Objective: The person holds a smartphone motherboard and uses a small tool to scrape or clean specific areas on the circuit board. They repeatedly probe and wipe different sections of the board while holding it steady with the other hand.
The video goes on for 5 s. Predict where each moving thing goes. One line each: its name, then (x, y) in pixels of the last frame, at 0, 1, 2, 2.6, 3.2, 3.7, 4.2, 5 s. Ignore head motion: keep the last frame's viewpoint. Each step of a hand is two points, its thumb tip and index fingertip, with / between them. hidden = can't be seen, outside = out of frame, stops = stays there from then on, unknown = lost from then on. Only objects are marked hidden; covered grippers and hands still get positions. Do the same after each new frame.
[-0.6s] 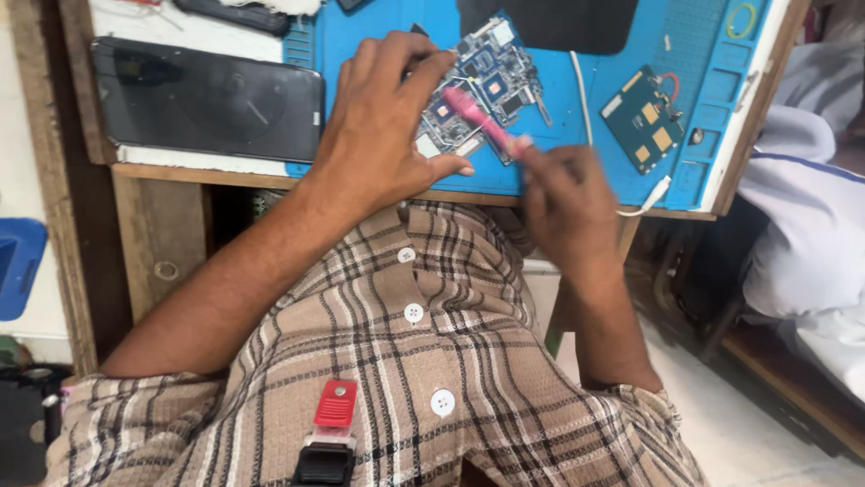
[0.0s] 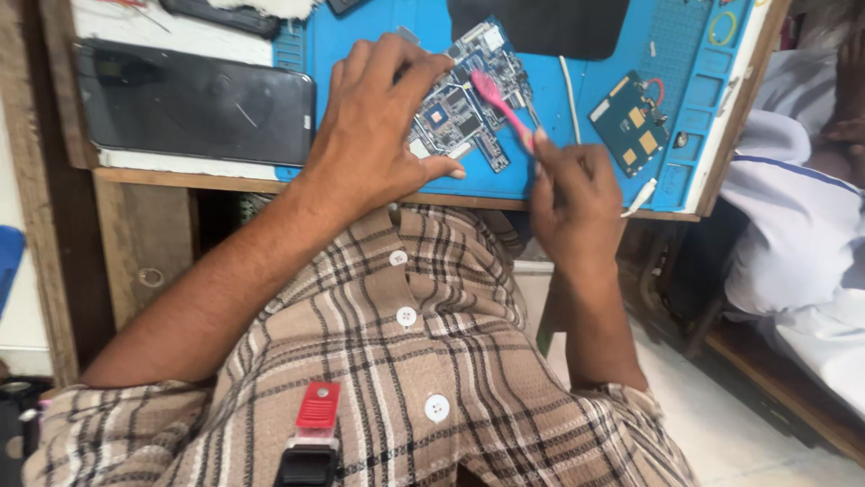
pink toothbrush: (528, 139) (536, 140) (535, 161) (708, 97) (700, 94) stops
blue smartphone motherboard: (462, 97) (465, 95) (464, 100) (464, 105) (479, 96) stops
small thin metal pin: (534, 115) (534, 115) (534, 115) (534, 115) (546, 108) (556, 103) stops
left hand: (457, 180)/(448, 64) (457, 183)/(449, 66) (452, 182)/(448, 67) (453, 188)/(454, 78) (458, 166)/(463, 45) (467, 178)/(472, 54) (459, 176)/(474, 63) (458, 163)/(466, 79)
right hand: (530, 176)/(522, 158) (548, 177)/(545, 150) (542, 178)/(541, 149) (701, 140)/(732, 109) (561, 127)/(573, 104) (551, 117)/(553, 99) (544, 115)/(551, 105) (548, 129)/(556, 118)

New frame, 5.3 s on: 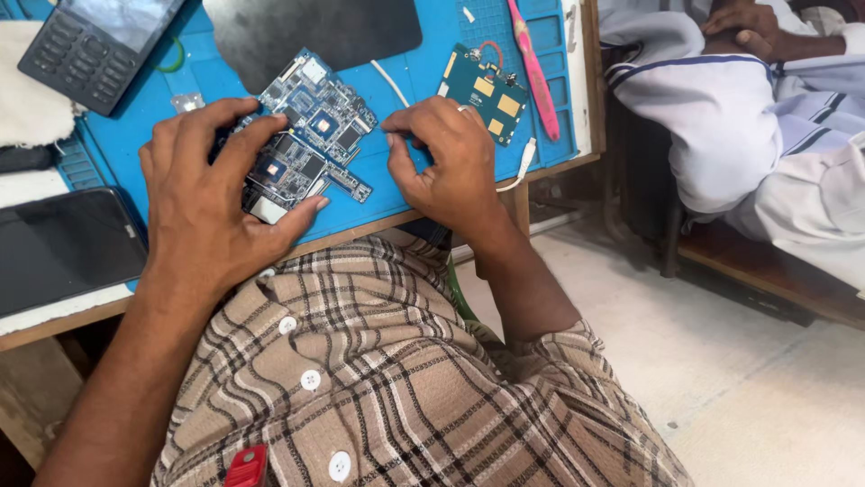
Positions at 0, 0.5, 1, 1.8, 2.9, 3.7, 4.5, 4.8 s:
blue smartphone motherboard: (301, 138) (294, 137) (301, 141) (306, 136) (304, 153) (305, 158) (283, 180) (291, 211)
small thin metal pin: (383, 129) (377, 131) (375, 139) (379, 139) (396, 122) (399, 116) (389, 130) hidden
left hand: (313, 206)/(274, 128) (319, 211)/(276, 128) (317, 204)/(309, 126) (326, 204)/(322, 133) (309, 215)/(308, 137) (324, 215)/(272, 104) (314, 226)/(244, 114) (317, 222)/(262, 144)
right hand: (389, 134)/(382, 120) (390, 141)/(383, 130) (389, 144)/(382, 136) (390, 143)/(387, 134) (408, 124)/(405, 120) (413, 119)/(407, 114) (403, 139)/(398, 130) (198, 245)/(165, 225)

